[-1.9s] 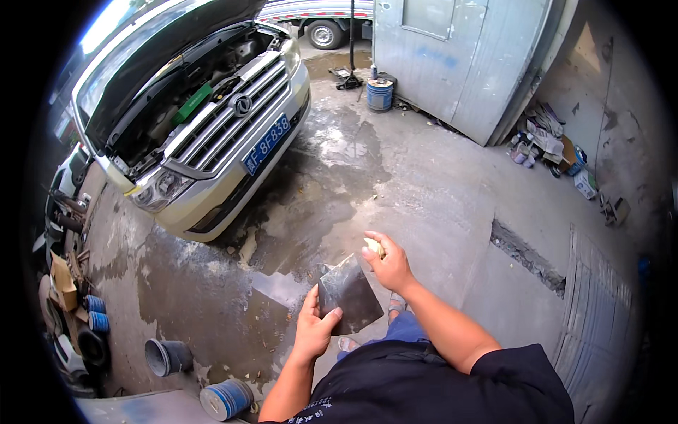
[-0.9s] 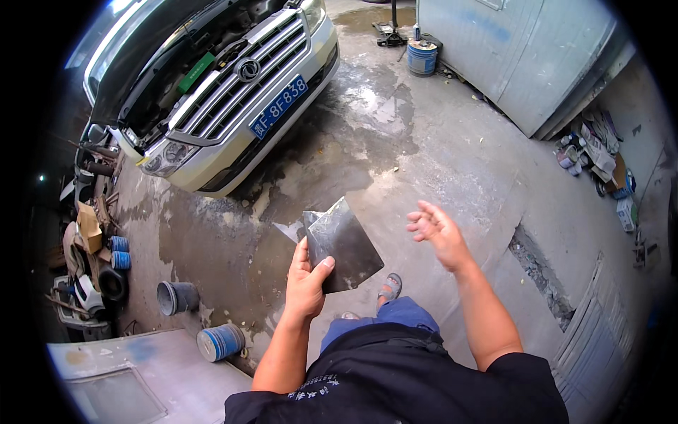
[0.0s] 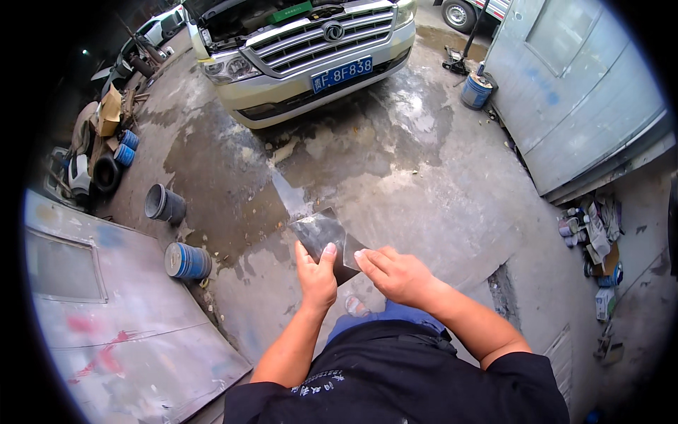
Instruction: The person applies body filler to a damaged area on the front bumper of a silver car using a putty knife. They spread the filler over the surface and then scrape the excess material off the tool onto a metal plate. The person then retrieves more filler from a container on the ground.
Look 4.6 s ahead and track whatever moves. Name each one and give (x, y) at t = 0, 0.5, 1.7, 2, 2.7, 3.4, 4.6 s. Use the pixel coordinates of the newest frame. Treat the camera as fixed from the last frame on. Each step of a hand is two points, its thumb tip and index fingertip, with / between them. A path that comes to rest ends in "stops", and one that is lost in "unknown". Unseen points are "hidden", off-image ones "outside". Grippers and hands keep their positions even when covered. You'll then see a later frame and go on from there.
filler-smeared metal scraper: (356, 254) (442, 247) (420, 289) (418, 274) (419, 272) (425, 281) (448, 248)
dark metal scraper: (322, 246) (370, 242) (386, 237) (391, 236) (391, 228) (404, 222) (418, 278)
left hand: (333, 245)/(319, 229) (371, 241)/(360, 222) (382, 242)/(376, 216) (384, 249)/(382, 224) (386, 245)/(386, 216) (409, 269)/(397, 225) (411, 290)/(411, 255)
right hand: (376, 273)/(362, 255) (444, 241)/(439, 229) (422, 271)/(405, 264) (421, 258)/(403, 249) (419, 255)/(399, 246) (423, 254)/(404, 236) (451, 238)/(441, 230)

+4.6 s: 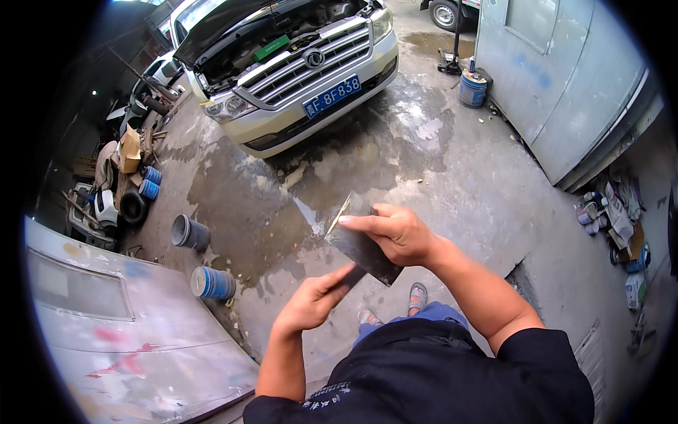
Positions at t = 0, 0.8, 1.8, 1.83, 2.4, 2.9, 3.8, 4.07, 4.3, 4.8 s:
filler-smeared metal scraper: (362, 244) (343, 282) (348, 268) (349, 267) (351, 246) (354, 249) (346, 278) (346, 277) (346, 268) (352, 245)
dark metal scraper: (353, 276) (322, 233) (328, 254) (326, 260) (333, 248) (320, 245) (319, 231) (316, 228) (313, 232) (321, 247)
left hand: (345, 287)/(346, 255) (315, 277)/(312, 229) (317, 250)/(326, 228) (320, 252)/(326, 229) (315, 242)/(321, 220) (308, 238)/(323, 219) (292, 249)/(313, 220) (297, 242)/(311, 217) (306, 237)/(307, 213) (308, 242)/(308, 217)
right hand: (370, 235)/(346, 228) (339, 260)/(317, 248) (351, 243)/(334, 231) (351, 240)/(334, 227) (351, 228)/(334, 217) (357, 239)/(338, 228) (345, 254)/(325, 246) (342, 254)/(325, 249) (347, 243)/(331, 234) (355, 232)/(340, 221)

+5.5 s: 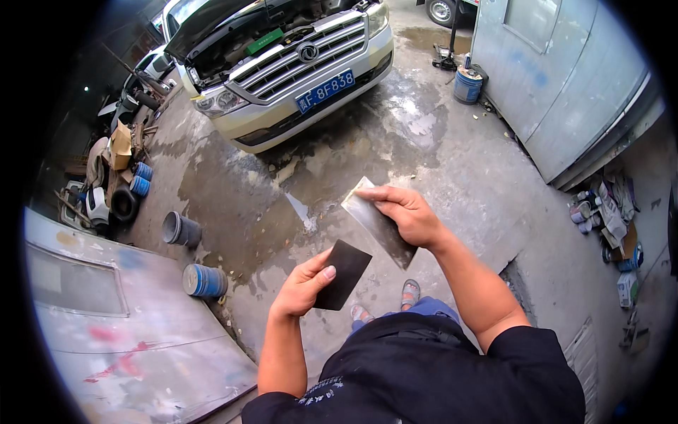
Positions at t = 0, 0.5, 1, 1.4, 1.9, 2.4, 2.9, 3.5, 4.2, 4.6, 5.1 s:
filler-smeared metal scraper: (378, 224) (395, 223) (371, 269) (361, 283) (359, 269) (346, 294) (344, 299) (368, 259) (379, 225) (359, 260) (379, 278)
dark metal scraper: (342, 275) (327, 270) (330, 277) (329, 281) (328, 292) (326, 247) (322, 245) (320, 244) (328, 243) (321, 244) (313, 242)
left hand: (333, 271)/(341, 248) (324, 257)/(336, 234) (322, 256)/(349, 255) (327, 252)/(350, 260) (327, 251)/(348, 253) (311, 233)/(339, 227) (307, 230)/(330, 228) (314, 230)/(299, 216) (320, 240)/(299, 213) (309, 243)/(300, 216) (294, 237)/(292, 210)
right hand: (379, 212)/(359, 203) (382, 213)/(358, 204) (368, 262)/(347, 257) (365, 283)/(342, 285) (355, 276)/(331, 277) (346, 275)/(328, 266) (345, 270)/(326, 263) (362, 236)/(345, 223) (374, 217)/(361, 202) (356, 249)/(342, 238) (374, 258)/(352, 246)

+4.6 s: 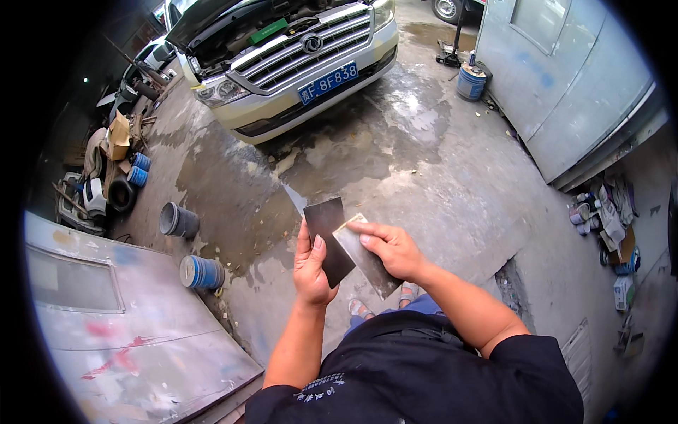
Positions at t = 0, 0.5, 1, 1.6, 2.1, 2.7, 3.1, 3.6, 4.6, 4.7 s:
filler-smeared metal scraper: (367, 257) (389, 277) (363, 287) (362, 279) (405, 225) (390, 273) (400, 259) (375, 245) (345, 229) (337, 231)
dark metal scraper: (328, 240) (320, 238) (330, 233) (335, 228) (342, 266) (335, 265) (294, 273) (325, 268) (332, 285) (333, 286)
left hand: (315, 239)/(306, 211) (301, 232)/(298, 204) (301, 248)/(321, 217) (321, 243)/(337, 218) (328, 261)/(341, 245) (328, 259)/(336, 250) (276, 253)/(309, 225) (311, 266)/(340, 243) (321, 264)/(352, 265) (323, 264)/(354, 266)
right hand: (364, 245)/(349, 233) (384, 255)/(361, 243) (362, 264)/(347, 251) (363, 251)/(349, 236) (405, 213)/(391, 197) (366, 247)/(370, 245) (393, 227)/(398, 232) (371, 230)/(371, 199) (354, 243)/(355, 232) (349, 252)/(347, 236)

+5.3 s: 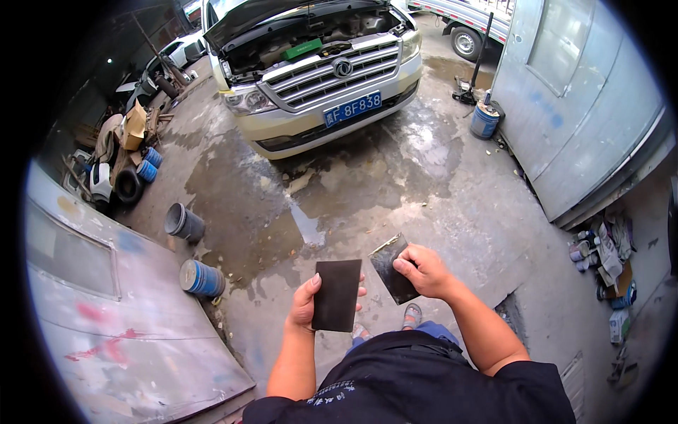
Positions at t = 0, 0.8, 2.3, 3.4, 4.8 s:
filler-smeared metal scraper: (395, 269) (415, 280) (566, 219) (592, 186) (563, 128)
dark metal scraper: (337, 296) (388, 266) (546, 201) (585, 171) (563, 116)
left hand: (316, 274)/(350, 267) (389, 259)/(383, 246) (549, 199)/(547, 196) (586, 170)/(583, 168) (564, 115)/(560, 114)
right hand: (396, 264)/(401, 265) (429, 300)/(421, 285) (569, 217)/(569, 216) (592, 183)/(589, 178) (567, 132)/(565, 132)

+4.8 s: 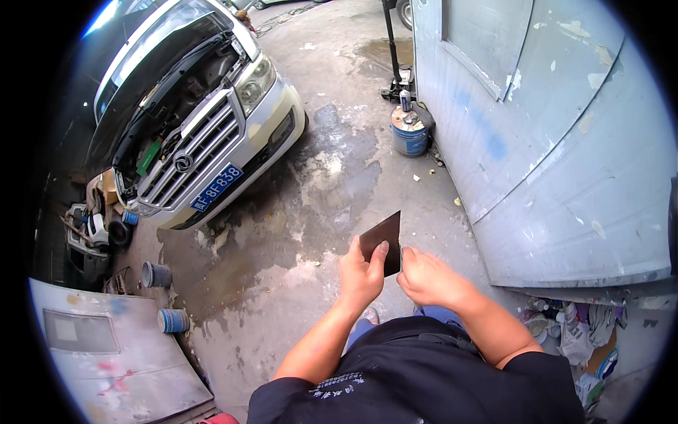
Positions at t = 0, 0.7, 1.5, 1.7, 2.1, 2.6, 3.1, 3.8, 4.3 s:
filler-smeared metal scraper: (403, 258) (416, 243) (407, 268) (410, 283) (420, 293) (412, 282) (400, 275) (374, 268) (379, 259)
dark metal scraper: (382, 245) (370, 258) (349, 286) (370, 291) (376, 301) (371, 305) (373, 307) (347, 299) (368, 300)
left hand: (383, 243)/(376, 237) (368, 249)/(363, 237) (338, 251)/(346, 264) (377, 255)/(377, 248) (388, 271)/(386, 273) (380, 272)/(381, 276) (373, 271)/(380, 275) (343, 263)/(349, 264) (364, 263)/(368, 273)
right hand: (404, 274)/(408, 263) (412, 230)/(411, 238) (400, 261)/(410, 257) (395, 278)/(405, 268) (398, 289)/(404, 276) (398, 279)/(406, 271) (390, 268)/(405, 263) (408, 250)/(407, 234) (383, 265)/(374, 258)

